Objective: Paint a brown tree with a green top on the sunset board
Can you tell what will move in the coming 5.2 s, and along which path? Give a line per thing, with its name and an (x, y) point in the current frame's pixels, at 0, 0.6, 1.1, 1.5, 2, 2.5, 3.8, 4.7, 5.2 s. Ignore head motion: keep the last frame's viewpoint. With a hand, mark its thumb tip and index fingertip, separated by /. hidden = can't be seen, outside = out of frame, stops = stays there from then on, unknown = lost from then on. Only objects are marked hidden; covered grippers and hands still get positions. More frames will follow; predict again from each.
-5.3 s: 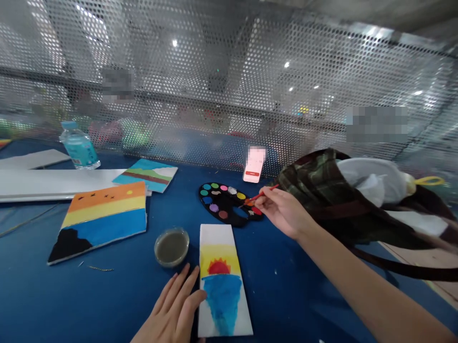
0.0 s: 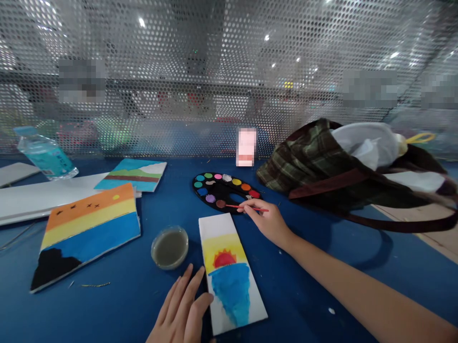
thin red paintbrush: (246, 208) (298, 202) (264, 231) (267, 237) (286, 261) (287, 276) (270, 268) (276, 273) (282, 281)
right hand: (245, 206)/(239, 208) (288, 198)/(277, 203) (262, 230)/(260, 236) (264, 234)/(261, 239) (277, 257)/(274, 264) (281, 271)/(274, 275) (267, 268)/(255, 261) (274, 271)/(262, 270) (278, 274)/(268, 280)

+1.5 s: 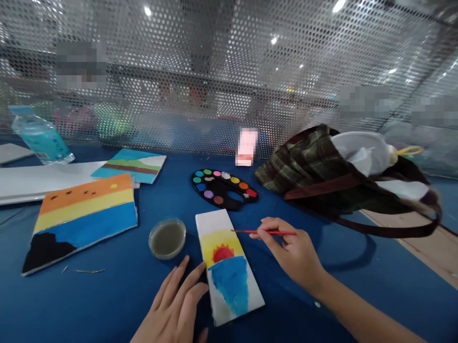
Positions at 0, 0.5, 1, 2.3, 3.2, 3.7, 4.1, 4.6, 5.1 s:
thin red paintbrush: (263, 232) (281, 255) (281, 269) (265, 261) (270, 267) (275, 273) (281, 278) (287, 286) (308, 289)
right hand: (261, 230)/(257, 235) (273, 251)/(269, 258) (275, 264)/(269, 268) (261, 262)/(251, 254) (269, 264)/(257, 263) (272, 267)/(263, 272) (274, 270)/(266, 275) (280, 274)/(272, 285) (298, 279)/(285, 278)

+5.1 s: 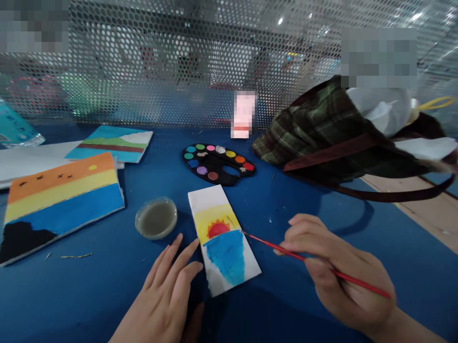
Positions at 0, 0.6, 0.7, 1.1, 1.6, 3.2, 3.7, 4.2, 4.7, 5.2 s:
thin red paintbrush: (313, 264) (226, 159) (225, 159) (224, 162) (178, 200) (234, 166) (236, 168) (237, 170) (238, 173) (237, 173)
left hand: (191, 292)/(203, 268) (188, 293)/(203, 268) (188, 293)/(203, 267) (188, 292)/(204, 266) (186, 293)/(205, 266) (198, 288)/(199, 263) (203, 289)/(200, 265) (191, 289)/(199, 268) stops
right hand: (301, 253)/(286, 254) (225, 153)/(224, 165) (223, 152)/(223, 165) (222, 151)/(222, 165) (178, 189)/(176, 204) (229, 165)/(226, 171) (230, 165)/(225, 171) (231, 165)/(229, 173) (233, 172)/(227, 176) (234, 173)/(227, 177)

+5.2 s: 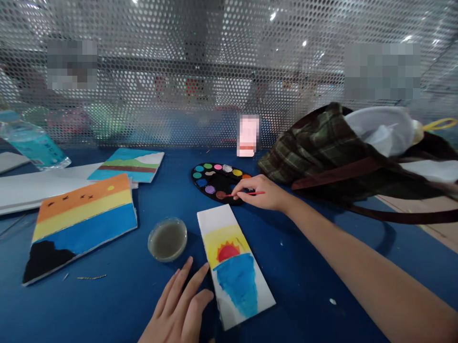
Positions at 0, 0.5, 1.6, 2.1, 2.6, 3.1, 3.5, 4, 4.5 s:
right hand: (241, 194)/(234, 198) (241, 193)/(233, 197) (237, 195)/(230, 198) (239, 194)/(230, 198) (238, 195)/(231, 199) (238, 186)/(236, 192) (237, 186)/(237, 195) (236, 186)/(233, 194) (237, 183)/(235, 192)

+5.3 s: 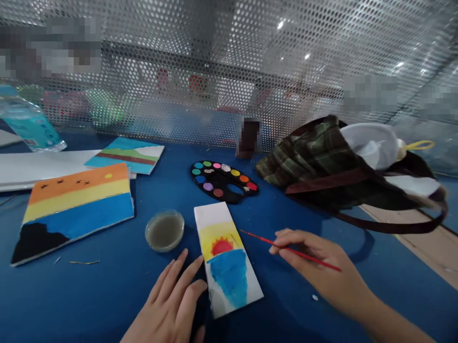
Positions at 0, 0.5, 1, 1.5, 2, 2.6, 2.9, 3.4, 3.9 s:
thin red paintbrush: (289, 250) (270, 262) (266, 262) (266, 262) (267, 265) (268, 267) (270, 269) (273, 275) (290, 281)
right hand: (280, 248)/(275, 247) (272, 266)/(269, 267) (268, 264)/(266, 271) (268, 264)/(267, 271) (270, 267)/(269, 274) (271, 268)/(269, 277) (274, 271)/(272, 280) (278, 277)/(277, 287) (290, 277)/(277, 274)

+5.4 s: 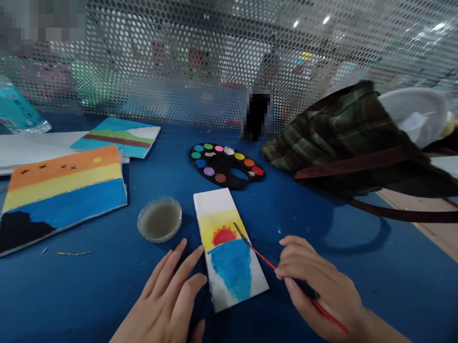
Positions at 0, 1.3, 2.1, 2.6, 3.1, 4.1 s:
thin red paintbrush: (288, 278) (304, 319) (221, 188) (208, 182) (239, 165) (242, 165)
right hand: (289, 279)/(279, 281) (332, 323)/(316, 337) (216, 183)/(207, 194) (204, 176)/(198, 190) (236, 158)/(234, 173) (239, 155)/(236, 170)

